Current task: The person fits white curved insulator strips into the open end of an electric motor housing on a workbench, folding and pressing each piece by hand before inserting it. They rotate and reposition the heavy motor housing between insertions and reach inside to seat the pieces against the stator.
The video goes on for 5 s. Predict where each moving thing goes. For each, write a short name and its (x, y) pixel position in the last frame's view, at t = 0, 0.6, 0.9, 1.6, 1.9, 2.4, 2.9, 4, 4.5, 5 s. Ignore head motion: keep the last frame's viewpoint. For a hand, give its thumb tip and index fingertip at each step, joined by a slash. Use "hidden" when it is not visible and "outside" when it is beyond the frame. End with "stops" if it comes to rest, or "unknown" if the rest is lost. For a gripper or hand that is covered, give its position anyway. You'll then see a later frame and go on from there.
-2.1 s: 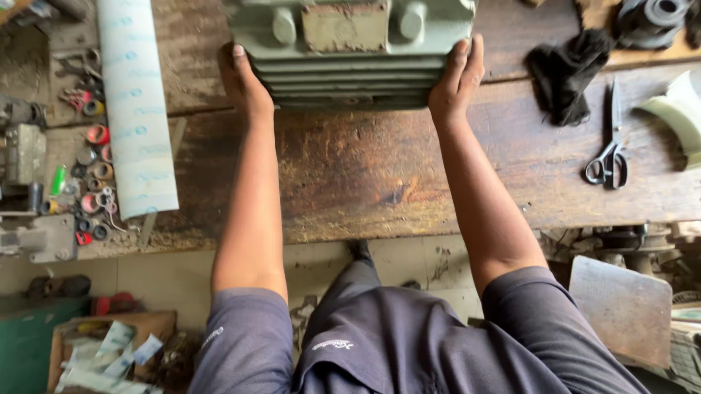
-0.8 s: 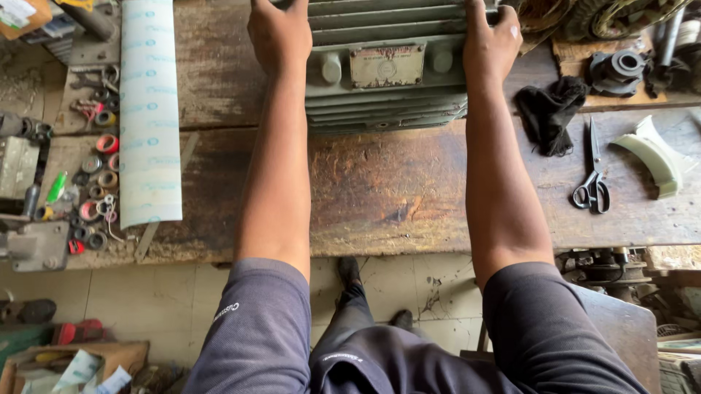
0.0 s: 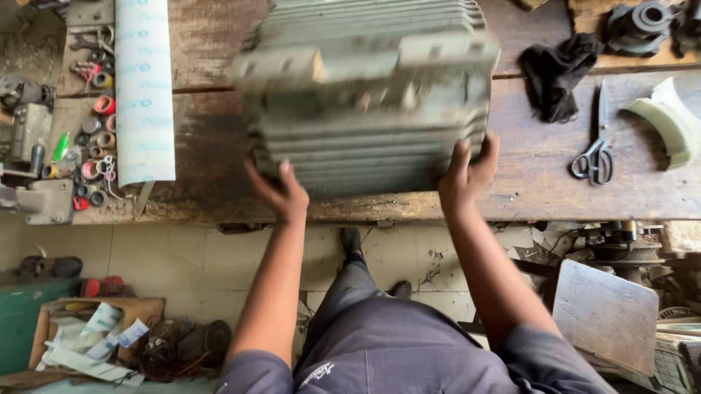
grey-green finned motor housing: (367, 93) (357, 102) (352, 114) (359, 110) (363, 97) (344, 92) (351, 100) (355, 89) stops
left hand: (281, 158)/(250, 143) (280, 174)/(251, 150) (255, 175)/(246, 156) (189, 198)/(196, 178) (205, 203)/(204, 189) (193, 162)/(187, 147) (196, 143)/(196, 127) (490, 159)/(529, 157) (563, 114)/(578, 116) (548, 124)/(550, 143)
right hand: (463, 136)/(469, 128) (447, 154)/(459, 140) (460, 166)/(467, 145) (412, 174)/(425, 164) (419, 129)/(432, 116) (404, 151)/(416, 146) (400, 164)/(411, 158) (486, 210)/(500, 159) (586, 118)/(603, 83) (633, 113)/(637, 100)

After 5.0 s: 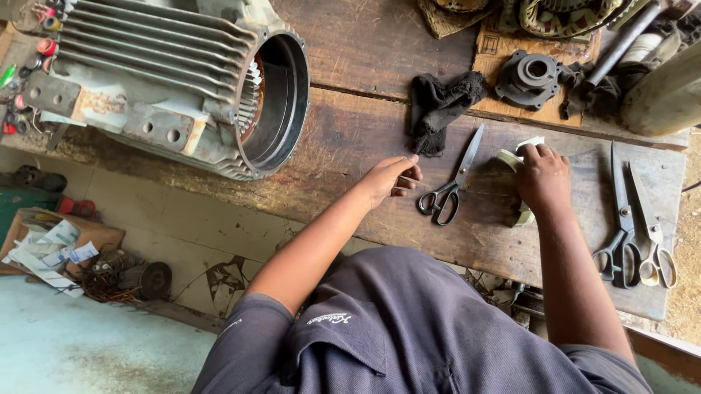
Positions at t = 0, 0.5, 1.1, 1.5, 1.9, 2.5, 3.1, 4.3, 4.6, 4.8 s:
white insulator strip: (530, 147) (429, 171) (352, 203) (342, 190) (350, 189) (360, 210) (378, 222) (400, 192) (402, 183) (403, 184)
left hand: (414, 155)/(416, 174) (404, 171)/(411, 181) (339, 200)/(340, 199) (330, 187)/(331, 186) (343, 180)/(341, 178) (355, 195)/(355, 192) (354, 202)/(357, 197) (372, 178)/(373, 177) (385, 175)/(385, 167) (386, 176)/(386, 169)
right hand: (514, 164)/(520, 151) (445, 181)/(447, 174) (355, 216)/(343, 191) (341, 206)/(328, 176) (339, 205)/(336, 172) (347, 222)/(358, 194) (343, 224)/(352, 200) (372, 196)/(377, 172) (388, 197)/(396, 167) (389, 196)/(395, 168)

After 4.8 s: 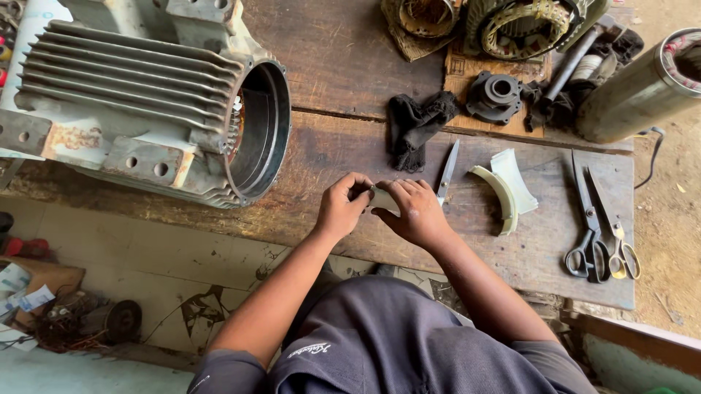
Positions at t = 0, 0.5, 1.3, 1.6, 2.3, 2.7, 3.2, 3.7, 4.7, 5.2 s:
white insulator strip: (389, 200) (395, 197) (393, 194) (390, 195) (390, 193) (381, 200) (339, 212) (328, 218) (303, 248) (307, 250)
left hand: (371, 193)/(370, 186) (376, 197)/(376, 191) (374, 189)/(373, 185) (372, 190)/(372, 183) (372, 188)/(372, 181) (364, 192)/(363, 187) (324, 203)/(321, 198) (297, 231)/(293, 229) (301, 241)/(303, 237) (304, 238)/(303, 235)
right hand: (376, 213)/(381, 185) (389, 211)/(391, 182) (384, 208)/(385, 179) (380, 208)/(382, 179) (378, 207)/(382, 178) (371, 214)/(371, 185) (326, 226)/(324, 199) (344, 228)/(347, 219) (290, 264)/(293, 235) (292, 262)/(294, 233)

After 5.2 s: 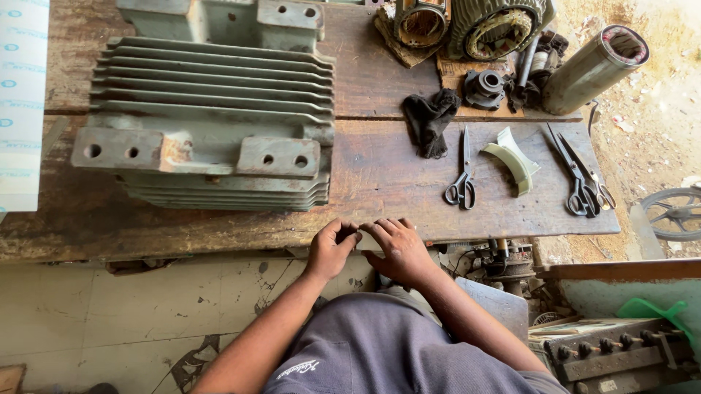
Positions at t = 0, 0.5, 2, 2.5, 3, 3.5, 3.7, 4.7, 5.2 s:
white insulator strip: (371, 242) (405, 208) (436, 171) (435, 174) (420, 186) (391, 206) (371, 225) (348, 255) (374, 234)
left hand: (358, 235)/(357, 232) (387, 204)/(386, 200) (401, 178)/(400, 176) (398, 185)/(397, 181) (398, 191)/(396, 187) (370, 205)/(367, 200) (350, 225)/(348, 219) (335, 248)/(332, 245) (352, 229)/(350, 224)
right hand: (366, 255)/(364, 225) (400, 220)/(399, 196) (428, 179)/(425, 158) (427, 183)/(426, 160) (421, 199)/(418, 172) (389, 220)/(383, 195) (366, 244)/(361, 216) (342, 275)/(336, 248) (365, 248)/(362, 226)

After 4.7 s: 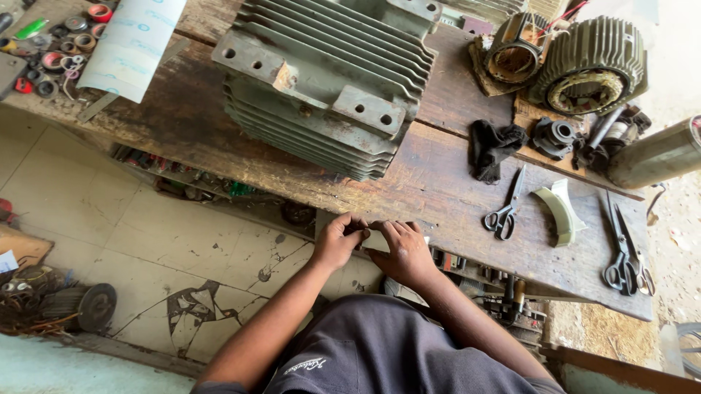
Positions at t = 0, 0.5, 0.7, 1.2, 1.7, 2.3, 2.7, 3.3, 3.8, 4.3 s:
white insulator strip: (380, 240) (409, 230) (427, 222) (448, 196) (442, 190) (439, 199) (437, 200) (443, 200) (443, 197) (449, 192)
left hand: (368, 232)/(366, 228) (389, 220)/(389, 215) (397, 214)/(400, 208) (424, 204)/(425, 196) (417, 196)/(417, 191) (420, 194)/(419, 187) (417, 196)/(417, 191) (415, 199)/(415, 196) (416, 198)/(417, 193) (439, 198)/(437, 187)
right hand: (370, 254)/(373, 227) (398, 238)/(404, 216) (418, 226)/(421, 208) (443, 207)/(449, 185) (442, 201)/(445, 177) (436, 210)/(437, 184) (435, 211)/(437, 186) (439, 208)/(443, 186) (439, 203)/(443, 187) (445, 197)/(453, 187)

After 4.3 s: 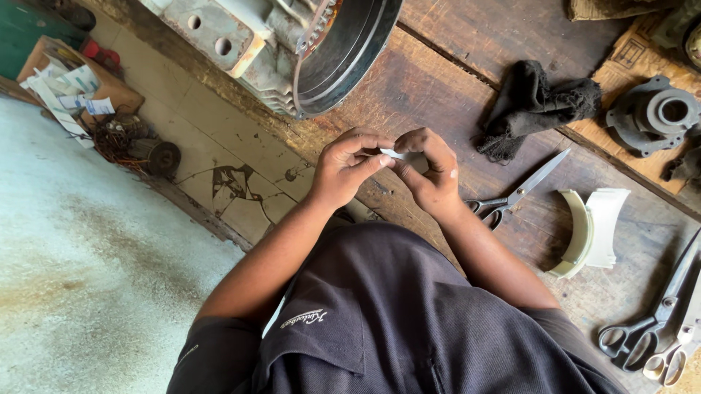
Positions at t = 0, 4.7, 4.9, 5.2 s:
white insulator strip: (399, 156) hidden hidden (353, 4)
left hand: (386, 160)/(389, 145) (375, 109)/(367, 98) (373, 108)/(366, 97) (378, 102)/(371, 91)

